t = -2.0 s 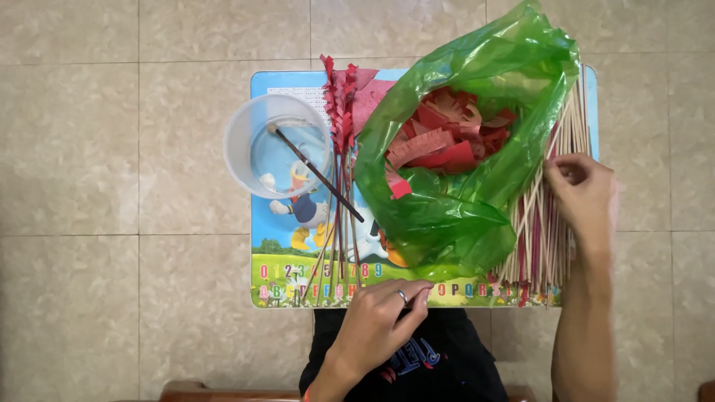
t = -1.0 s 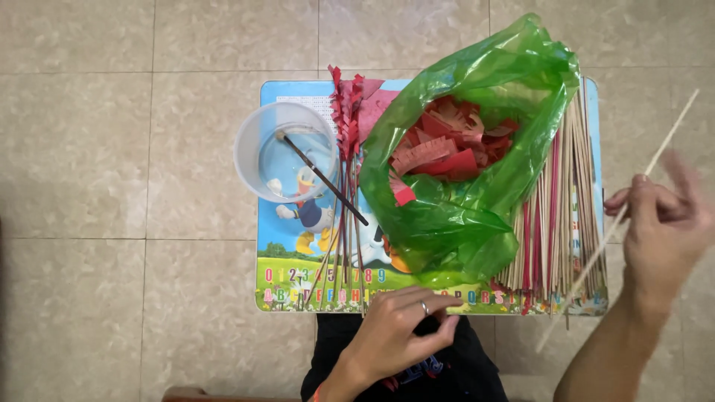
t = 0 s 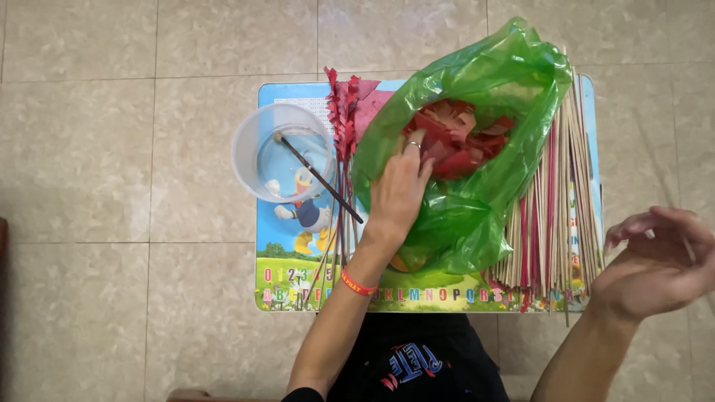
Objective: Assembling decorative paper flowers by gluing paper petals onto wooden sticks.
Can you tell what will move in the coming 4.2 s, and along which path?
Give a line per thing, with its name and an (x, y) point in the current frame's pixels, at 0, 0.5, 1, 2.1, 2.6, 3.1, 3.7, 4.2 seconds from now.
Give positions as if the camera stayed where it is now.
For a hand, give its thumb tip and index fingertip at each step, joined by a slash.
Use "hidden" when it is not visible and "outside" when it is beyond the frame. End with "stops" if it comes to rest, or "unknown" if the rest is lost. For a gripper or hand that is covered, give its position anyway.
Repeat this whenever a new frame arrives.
thin wooden stick: (661, 229) (664, 236) (530, 246) (463, 169) (437, 180) (464, 266) (450, 259) (452, 265)
fringed red paper strip: (420, 160) (435, 144) (307, 253) (254, 234) (270, 233) (296, 234) (325, 249) (335, 271)
left hand: (433, 159)/(423, 130) (443, 152)/(436, 126) (315, 253)/(310, 243) (237, 239)/(238, 230) (250, 229)/(253, 217) (280, 217)/(286, 215) (312, 234)/(312, 215) (302, 242)/(320, 226)
right hand: (712, 253)/(652, 231) (710, 262)/(629, 242) (514, 208)/(511, 210) (340, 143)/(328, 148) (397, 160)/(382, 165) (506, 280)/(471, 269) (491, 283)/(462, 267) (485, 288)/(459, 269)

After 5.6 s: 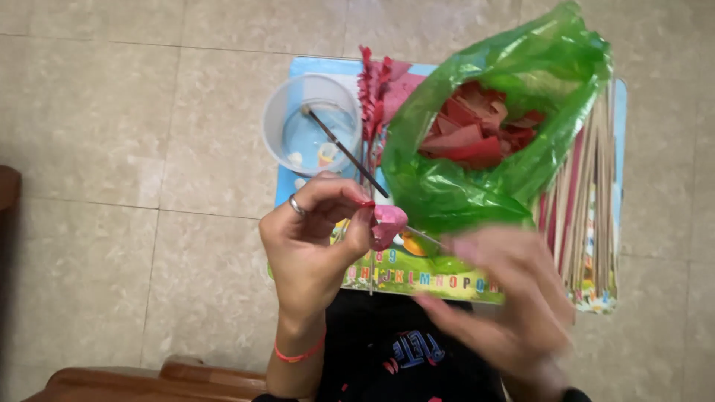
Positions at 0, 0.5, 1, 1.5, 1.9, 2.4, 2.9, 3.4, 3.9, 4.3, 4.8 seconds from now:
thin wooden stick: (458, 252) (432, 256) (419, 269) (403, 281) (397, 288) (405, 300) (421, 293) (409, 280) (403, 288) (410, 290) (405, 286)
fringed red paper strip: (388, 223) (416, 222) (396, 239) (392, 232) (402, 242) (403, 241) (407, 243) (412, 232) stops
left hand: (370, 213)/(362, 197) (373, 223)/(364, 209) (373, 244)/(369, 228) (369, 252)/(365, 232) (375, 263)/(369, 244) (384, 273)/(378, 255) (385, 271)/(373, 252) (387, 249)/(373, 227) (387, 248)/(378, 228) (389, 253)/(384, 230) (388, 249)/(387, 230)
right hand: (406, 298)/(439, 253) (411, 226)/(422, 194) (394, 267)/(390, 232) (400, 256)/(398, 237) (402, 266)/(398, 246) (403, 256)/(398, 252) (398, 261)/(399, 258) (396, 250)/(410, 232) (401, 246)/(407, 233) (407, 239)/(405, 227) (404, 244)/(407, 223)

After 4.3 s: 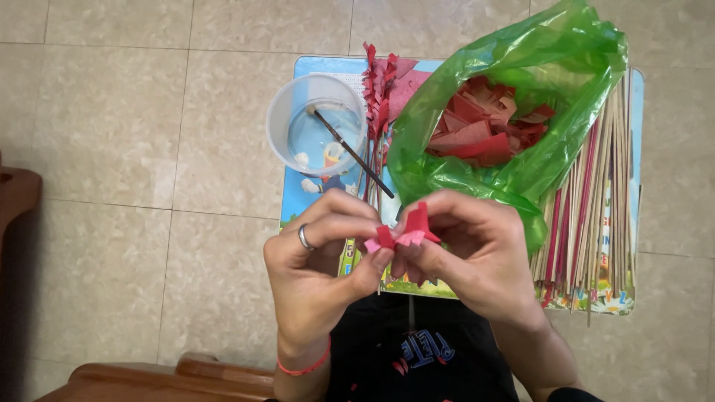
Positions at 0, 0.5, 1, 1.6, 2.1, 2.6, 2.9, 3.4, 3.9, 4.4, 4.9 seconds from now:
thin wooden stick: (409, 295) (403, 290) (399, 305) (396, 316) (398, 328) (413, 335) (415, 338) (414, 315) (416, 275) (417, 267) (434, 274)
fringed red paper strip: (410, 230) (413, 232) (416, 283) (422, 295) (419, 300) (419, 301) (415, 282) (418, 255) (425, 219) (429, 222) (401, 225)
left hand: (389, 256)/(382, 232) (386, 251)/(385, 233) (381, 269)/(384, 252) (371, 281)/(390, 274) (387, 289)/(374, 271) (394, 324)/(387, 292) (390, 313)/(386, 294) (402, 291)/(384, 268) (405, 237)/(396, 217) (407, 232)/(397, 215) (378, 233)/(371, 216)
right hand: (408, 240)/(405, 228) (405, 246)/(408, 224) (407, 289)/(414, 260) (429, 291)/(422, 273) (426, 302)/(418, 278) (418, 310)/(418, 285) (416, 290)/(414, 273) (410, 270)/(413, 258) (416, 228)/(418, 224) (419, 226)/(421, 216) (438, 269)/(423, 226)

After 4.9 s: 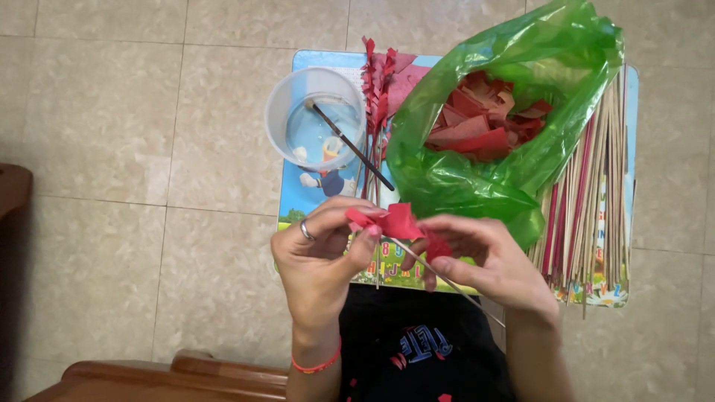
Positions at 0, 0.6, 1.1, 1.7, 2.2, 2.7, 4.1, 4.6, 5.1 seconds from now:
thin wooden stick: (432, 271) (435, 265) (430, 262) (431, 267) (431, 267) (432, 283) (385, 275) (385, 277) (389, 286)
fringed red paper strip: (399, 223) (373, 220) (369, 214) (403, 237) (401, 232) (421, 225) (402, 230) (390, 231) (393, 237)
left hand: (376, 232)/(369, 214) (366, 234)/(355, 216) (361, 235)/(337, 201) (379, 242)/(324, 166) (384, 241)/(314, 154) (390, 240)/(321, 140) (379, 228)/(358, 142) (375, 242)/(345, 156) (379, 254)/(346, 177)
right hand: (435, 267)/(421, 226) (452, 258)/(468, 301) (444, 260)/(460, 287) (439, 276)/(453, 278) (434, 276)/(444, 272) (460, 256)/(427, 166) (419, 247)/(409, 240) (413, 242)/(400, 237) (409, 248)/(390, 234)

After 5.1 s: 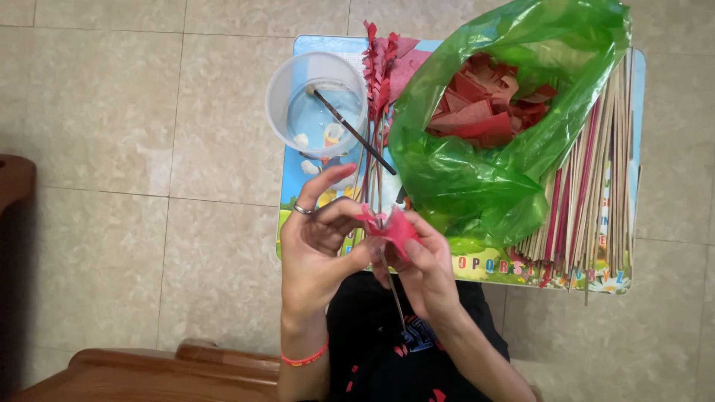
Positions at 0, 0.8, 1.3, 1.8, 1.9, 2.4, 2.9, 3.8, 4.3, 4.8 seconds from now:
thin wooden stick: (389, 277) (390, 273) (402, 274) (401, 272) (401, 272) (400, 270) (401, 267) (408, 250) (405, 239) (404, 238)
fringed red paper strip: (393, 228) (392, 236) (411, 228) (406, 227) (405, 225) (409, 225) (403, 217) (414, 204) (413, 195) (409, 197)
left hand: (379, 245)/(345, 166) (381, 247)/(346, 176) (403, 256)/(358, 196) (397, 253)/(380, 213) (397, 252)/(385, 225) (398, 254)/(386, 238) (394, 246)/(388, 230) (415, 251)/(409, 234) (412, 228)/(409, 216) (407, 228)/(402, 218)
right hand: (409, 239)/(390, 225) (395, 247)/(397, 240) (408, 234)/(410, 227) (404, 235)/(408, 231) (405, 235)/(407, 230) (403, 236)/(407, 235) (403, 235)/(405, 232) (415, 223)/(417, 221) (419, 212)/(417, 205) (409, 223)/(419, 204)

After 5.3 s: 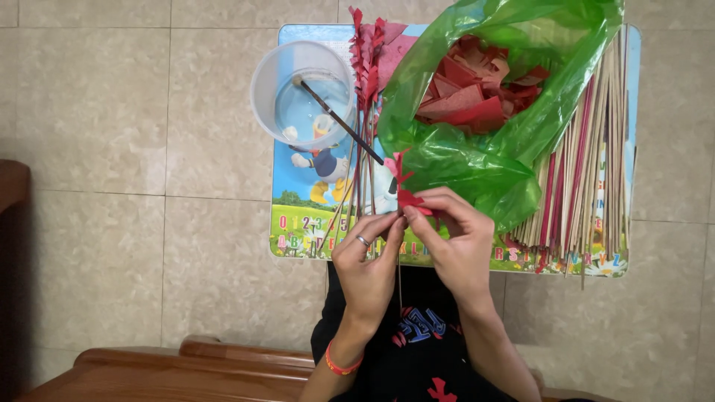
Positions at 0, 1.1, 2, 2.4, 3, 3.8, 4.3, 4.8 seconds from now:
thin wooden stick: (400, 237) (395, 242) (389, 248) (404, 225) (415, 231) (420, 228) (420, 225) (410, 224)
fringed red paper strip: (404, 192) (398, 197) (392, 207) (372, 179) (382, 204) (391, 206) (390, 198) (381, 191)
left hand: (400, 221)/(395, 211) (393, 207)/(388, 196) (388, 214)/(379, 204) (377, 192)/(366, 180) (389, 214)/(363, 198) (396, 218)/(365, 147) (398, 212)/(356, 148) (388, 200)/(317, 155)
right hand: (409, 210)/(412, 201) (401, 219)/(401, 208) (395, 243)/(389, 214) (436, 249)/(413, 278) (447, 248)/(444, 278) (445, 245)/(438, 243) (444, 246)/(439, 241) (430, 248)/(421, 243)

